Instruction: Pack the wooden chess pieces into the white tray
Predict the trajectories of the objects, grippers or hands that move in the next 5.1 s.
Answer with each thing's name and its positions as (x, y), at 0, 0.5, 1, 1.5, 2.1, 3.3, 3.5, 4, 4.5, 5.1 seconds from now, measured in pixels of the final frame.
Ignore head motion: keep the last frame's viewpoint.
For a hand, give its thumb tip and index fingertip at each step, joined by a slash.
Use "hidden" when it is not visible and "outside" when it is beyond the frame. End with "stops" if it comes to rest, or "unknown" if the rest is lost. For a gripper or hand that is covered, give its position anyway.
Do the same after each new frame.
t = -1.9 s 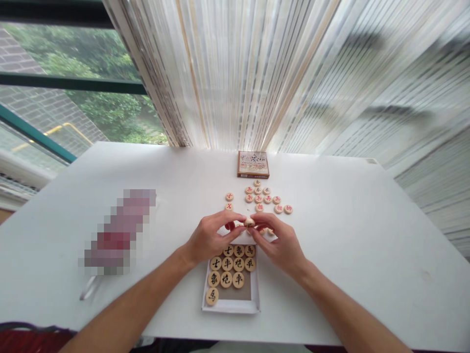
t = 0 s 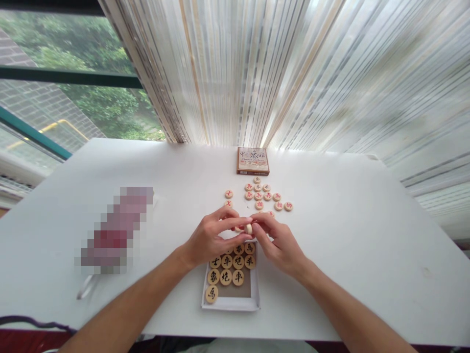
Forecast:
round wooden chess piece with black character: (249, 228) (248, 225) (248, 223) (258, 221) (253, 236) (223, 297) stops
left hand: (247, 237)/(254, 222) (245, 234)/(253, 219) (244, 231)/(252, 216) (243, 237)/(243, 220) (239, 246)/(237, 235) (238, 242)/(228, 239) (238, 242)/(228, 239) (238, 241)/(228, 239) (239, 239)/(232, 236) (225, 200)/(228, 198)
right hand: (254, 227)/(245, 223) (250, 228)/(249, 221) (253, 224)/(252, 221) (258, 224)/(252, 218) (249, 240)/(252, 239) (227, 299)/(224, 302) (228, 300)/(227, 303) (233, 296)/(235, 306) (234, 279)/(230, 283) (287, 196)/(282, 201)

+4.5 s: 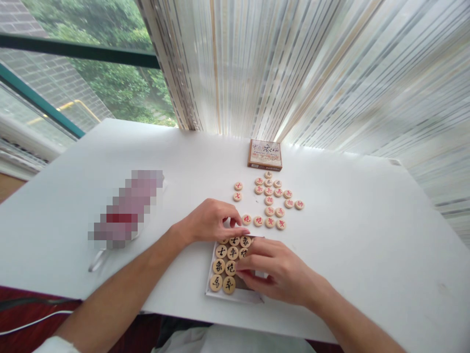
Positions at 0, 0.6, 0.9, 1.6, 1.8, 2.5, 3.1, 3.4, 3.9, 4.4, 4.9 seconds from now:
round wooden chess piece with black character: (267, 175) (267, 175) (267, 175) (268, 172) (264, 172) (262, 170) (245, 166) (254, 198) (257, 223) (258, 221) (257, 217)
left hand: (247, 232)/(240, 228) (236, 192)/(239, 189) (262, 181)/(263, 178) (267, 175)/(270, 180) (266, 174)/(265, 178) (265, 173)/(266, 175) (248, 174)/(251, 166) (255, 206)/(259, 196) (255, 231)/(263, 218) (253, 229)/(260, 215) (252, 224)/(257, 211)
right hand: (241, 271)/(237, 274) (302, 194)/(295, 198) (326, 184)/(312, 191) (328, 182)/(313, 190) (326, 182)/(311, 190) (324, 183)/(310, 190) (320, 186)/(307, 195) (296, 199)/(288, 202) (263, 221)/(266, 221) (262, 219)/(264, 222) (258, 227)/(259, 215)

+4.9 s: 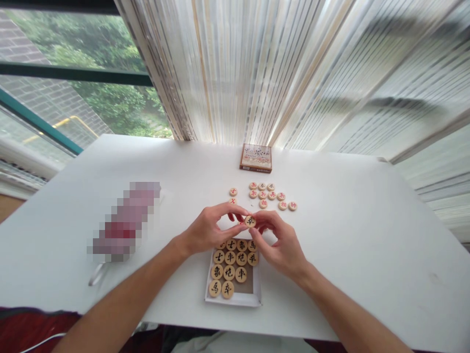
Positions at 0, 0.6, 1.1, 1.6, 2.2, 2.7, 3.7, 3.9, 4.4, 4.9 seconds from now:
round wooden chess piece with black character: (250, 221) (254, 217) (257, 218) (254, 227) (246, 250) (257, 277) (237, 294) stops
left hand: (246, 228)/(250, 215) (242, 225)/(244, 213) (238, 216)/(240, 212) (237, 216)/(239, 215) (231, 210)/(232, 209) stops
right hand: (252, 230)/(252, 219) (256, 226)/(254, 223) (255, 226)/(254, 216) (252, 227)/(253, 228) (251, 258)/(245, 255) (257, 278)/(256, 282) (247, 289)/(243, 293) (249, 296)/(243, 302) (248, 298)/(239, 301) (277, 232)/(271, 228)

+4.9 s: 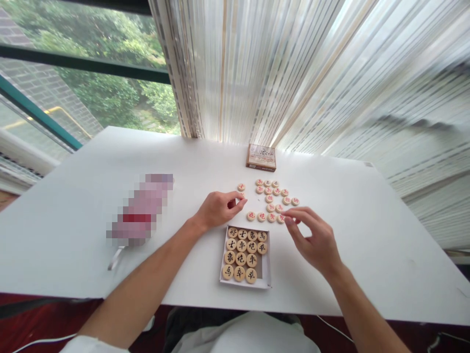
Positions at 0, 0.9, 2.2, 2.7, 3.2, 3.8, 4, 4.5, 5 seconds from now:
round wooden chess piece with black character: (275, 183) hidden (258, 212) (257, 210) (257, 209) stops
left hand: (244, 201)/(243, 203) (239, 196)/(239, 197) (255, 211)/(255, 218) (258, 214)/(257, 206) (257, 214)/(259, 203) (257, 214)/(256, 205) (257, 215)/(256, 206) (257, 215)/(257, 205) (255, 211)/(255, 202)
right hand: (288, 220)/(282, 216) (281, 177)/(280, 175) (262, 216)/(257, 202) (263, 215)/(264, 210) (265, 214)/(264, 210) (265, 214)/(264, 210) (263, 215)/(263, 210) (264, 214)/(262, 203) (261, 211)/(258, 200)

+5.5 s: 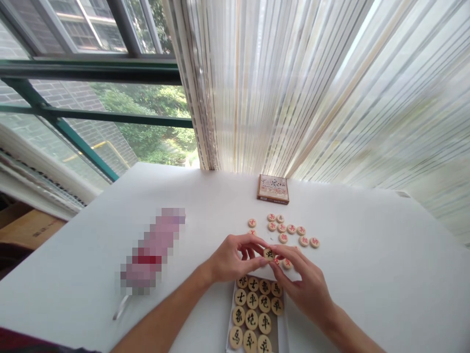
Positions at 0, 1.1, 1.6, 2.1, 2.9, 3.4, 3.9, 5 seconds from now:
round wooden chess piece with black character: (269, 254) (268, 258) (267, 260) (269, 257) (278, 254) (277, 257) (274, 263) (281, 327)
left hand: (269, 263)/(271, 249) (269, 261)/(267, 253) (266, 257)/(268, 254) (271, 266)/(270, 251) (265, 269)/(259, 269) (259, 275)/(244, 273) (260, 280)/(244, 274) (258, 280)/(242, 274)
right hand: (276, 263)/(271, 249) (276, 265)/(271, 255) (276, 267)/(270, 257) (276, 265)/(272, 252) (279, 262)/(276, 248) (278, 265)/(276, 254) (275, 274)/(268, 262) (283, 331)/(277, 333)

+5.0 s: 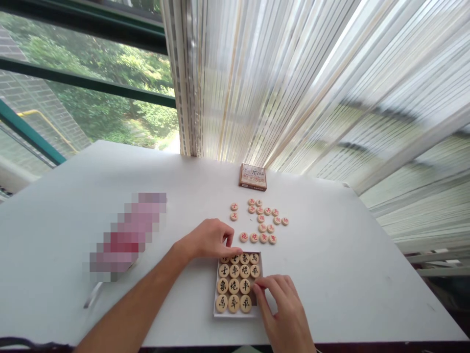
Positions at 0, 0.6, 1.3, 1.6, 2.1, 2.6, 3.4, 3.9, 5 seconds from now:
round wooden chess piece with black character: (258, 203) (258, 203) (258, 203) (258, 203) (258, 203) (258, 203) (258, 203) hidden (250, 228)
left hand: (239, 252)/(225, 249) (240, 252)/(224, 249) (242, 253)/(231, 251) (242, 252)/(231, 250) (241, 252)/(230, 250) (241, 252)/(232, 251) (246, 240)/(231, 246) (244, 238)/(232, 244) (250, 229)/(246, 226)
right hand: (260, 286)/(254, 289) (263, 292)/(257, 286) (262, 291)/(257, 286) (262, 294)/(258, 291) (258, 292)/(255, 293) (253, 301)/(252, 308) (265, 198)/(263, 198) unknown

